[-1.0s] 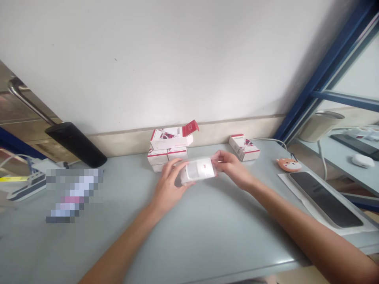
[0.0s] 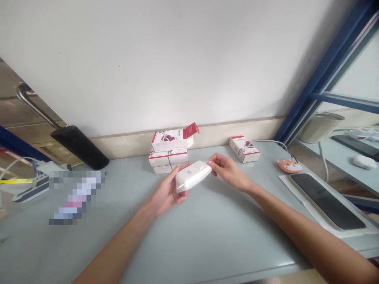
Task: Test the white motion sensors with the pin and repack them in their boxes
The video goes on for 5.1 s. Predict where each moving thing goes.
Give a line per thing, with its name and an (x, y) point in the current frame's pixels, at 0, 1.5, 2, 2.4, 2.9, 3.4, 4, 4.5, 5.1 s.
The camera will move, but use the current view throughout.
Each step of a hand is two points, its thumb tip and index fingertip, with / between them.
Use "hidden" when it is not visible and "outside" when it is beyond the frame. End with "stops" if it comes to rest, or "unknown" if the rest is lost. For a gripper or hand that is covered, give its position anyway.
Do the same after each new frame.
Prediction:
white motion sensor in clear wrap: (193, 176) (228, 138) (216, 153) (202, 171) (192, 176) (197, 178) hidden hidden hidden
red and white sensor box: (171, 140) (178, 136) (197, 200) (199, 209) (196, 196) (197, 187) (193, 191) (191, 202) (191, 203)
small white mounting bracket: hidden (217, 166) (217, 166) (217, 166) (217, 166) (217, 166) (175, 168) (180, 169) (186, 178)
left hand: (179, 167)/(191, 166) (199, 144)/(193, 125) (181, 168)/(203, 165) (186, 174)/(204, 168) (173, 171)/(198, 170) (176, 173)/(191, 164) (183, 173)/(181, 154) (184, 188)/(171, 152) (170, 177)/(171, 164)
right hand: (208, 162)/(211, 168) (224, 152)/(235, 127) (216, 177)/(221, 143) (208, 195)/(206, 157) (205, 194)/(198, 182) (221, 159)/(215, 155) (199, 172)/(192, 169) (194, 171)/(188, 170) (189, 184)/(182, 191)

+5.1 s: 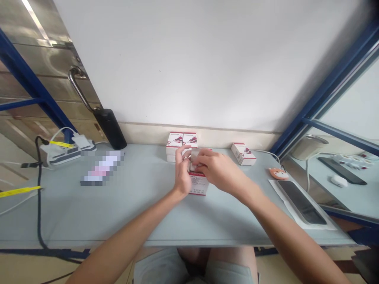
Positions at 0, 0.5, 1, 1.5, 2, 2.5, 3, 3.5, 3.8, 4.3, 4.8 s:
red and white sensor box: (199, 181) (200, 178) (198, 165) (198, 166) (204, 173) (204, 173) (195, 169) (202, 145) (173, 138) (174, 135) (173, 135)
tiny white plastic piece: hidden (225, 159) (212, 162) hidden hidden hidden hidden hidden hidden hidden hidden
red and white sensor box: (243, 154) (243, 154) (243, 154) (243, 154) (243, 154) (243, 154) (243, 154) (243, 154) (243, 154) (243, 154) (231, 147)
left hand: (189, 158)/(191, 149) (197, 162)/(192, 151) (197, 162)/(193, 154) (197, 162)/(192, 154) (202, 166)/(202, 164) (204, 171)/(200, 162) (184, 151)/(185, 156) (177, 143)/(176, 137) (164, 142)/(170, 139) (171, 143)/(169, 140) (182, 150)/(168, 143)
right hand: (201, 166)/(195, 171) (228, 155)/(225, 153) (221, 166)/(217, 163) (212, 175)/(207, 166) (212, 175)/(210, 165) (215, 172)/(213, 168) (202, 186)/(204, 157) (209, 158)/(210, 144) (179, 146)/(169, 139) (181, 142)/(176, 133) (232, 146)/(235, 140)

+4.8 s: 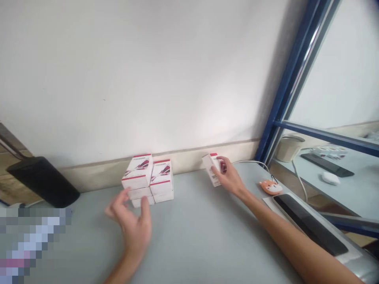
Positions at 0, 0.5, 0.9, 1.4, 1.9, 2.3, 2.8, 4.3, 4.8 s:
red and white sensor box: (214, 169) (186, 211) (189, 214) (185, 209) (183, 207) (179, 207) (183, 206) (194, 190) (194, 190)
white motion sensor with antenna: hidden hidden hidden hidden hidden hidden (195, 196) (204, 186) (200, 221)
clear plastic bag: hidden hidden hidden hidden hidden hidden (196, 195) (207, 178) (216, 166)
left hand: (148, 196)/(130, 189) (186, 223)/(179, 195) (182, 223)/(182, 197) (179, 220)/(190, 207) (174, 221)/(191, 211) (171, 220)/(186, 197) (174, 217)/(184, 195) (198, 187)/(202, 185) (191, 217)/(202, 212)
right hand: (214, 169)/(217, 160) (189, 216)/(189, 190) (202, 190)/(200, 180) (194, 212)/(187, 197) (209, 196)/(199, 192) (206, 199)/(194, 201) (199, 208)/(197, 210) (217, 168)/(215, 166) (228, 157)/(228, 158)

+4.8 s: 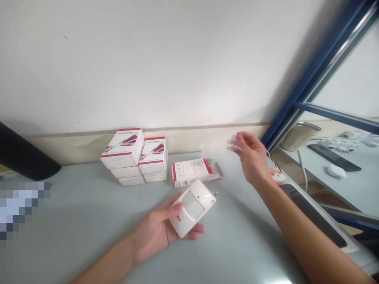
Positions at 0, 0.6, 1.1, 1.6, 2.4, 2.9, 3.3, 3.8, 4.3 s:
white motion sensor with antenna: (192, 207) (178, 205) (182, 209) (180, 207) (180, 211) (175, 206) (172, 209) (167, 199) (166, 197)
clear plastic bag: (218, 148) (198, 157) (198, 157) (198, 157) (198, 157) (198, 157) (198, 157) (198, 157) (205, 152)
left hand: (183, 203)/(196, 197) (171, 196)/(185, 190) (175, 200)/(189, 193) (176, 197)/(191, 192) (173, 204)/(191, 192) (168, 198)/(185, 192) (164, 199)/(184, 198) (160, 191)/(178, 187) (157, 192)/(175, 184)
right hand: (234, 139)/(233, 140) (200, 166)/(197, 177) (222, 149)/(227, 156) (243, 137)/(243, 144) (244, 139)/(239, 142) (206, 163)/(209, 171) (190, 189)/(194, 194) (213, 158)/(210, 151) (221, 151)/(221, 146)

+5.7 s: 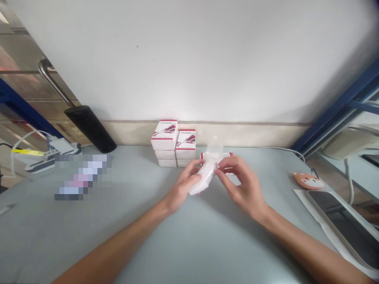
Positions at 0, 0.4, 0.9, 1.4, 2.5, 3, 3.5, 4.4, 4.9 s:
white motion sensor with antenna: (203, 178) (204, 179) (203, 176) (207, 172) (208, 171) (212, 179) (208, 176) (199, 165) (196, 162)
clear plastic bag: (213, 153) (218, 151) (209, 148) (210, 148) (210, 163) (212, 177) (209, 174) (199, 164) (199, 164)
left hand: (202, 175)/(206, 163) (209, 180)/(206, 162) (197, 167)/(210, 165) (203, 173)/(207, 161) (210, 188)/(206, 164) (213, 192)/(208, 175) (213, 188)/(209, 171) (190, 157)/(195, 154) (190, 157)/(194, 151)
right hand: (219, 173)/(216, 169) (221, 172)/(215, 173) (219, 166)/(216, 162) (214, 172)/(212, 168) (212, 182)/(208, 179) (210, 192)/(205, 178) (208, 195)/(204, 183) (218, 176)/(217, 176) (219, 182)/(226, 185)

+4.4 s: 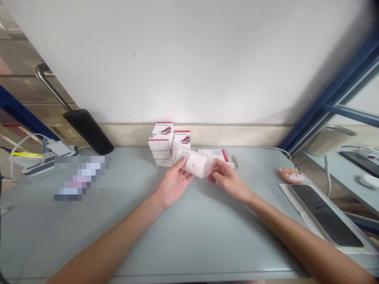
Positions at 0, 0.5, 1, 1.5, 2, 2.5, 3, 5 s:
red and white sensor box: (213, 157) (213, 157) (213, 157) (213, 157) (213, 157) (213, 157) (213, 157) (207, 165)
white motion sensor with antenna: (194, 163) (190, 161) (196, 163) (204, 170) (202, 162) (205, 162) (219, 148) (208, 150)
clear plastic bag: (193, 163) (193, 162) (195, 163) (204, 170) (200, 162) (205, 162) (220, 145) (208, 148)
left hand: (185, 157)/(190, 153) (185, 157)/(189, 151) (195, 167)/(183, 145) (204, 182)/(200, 167) (186, 163)/(188, 173) (188, 156)/(201, 167) (222, 123)/(221, 140) unknown
right hand: (210, 173)/(209, 174) (210, 178)/(217, 180) (211, 165)/(216, 169) (220, 157)/(222, 164) (219, 158)/(219, 165) (222, 161)/(225, 169) (221, 164)/(224, 138) (223, 159)/(219, 157)

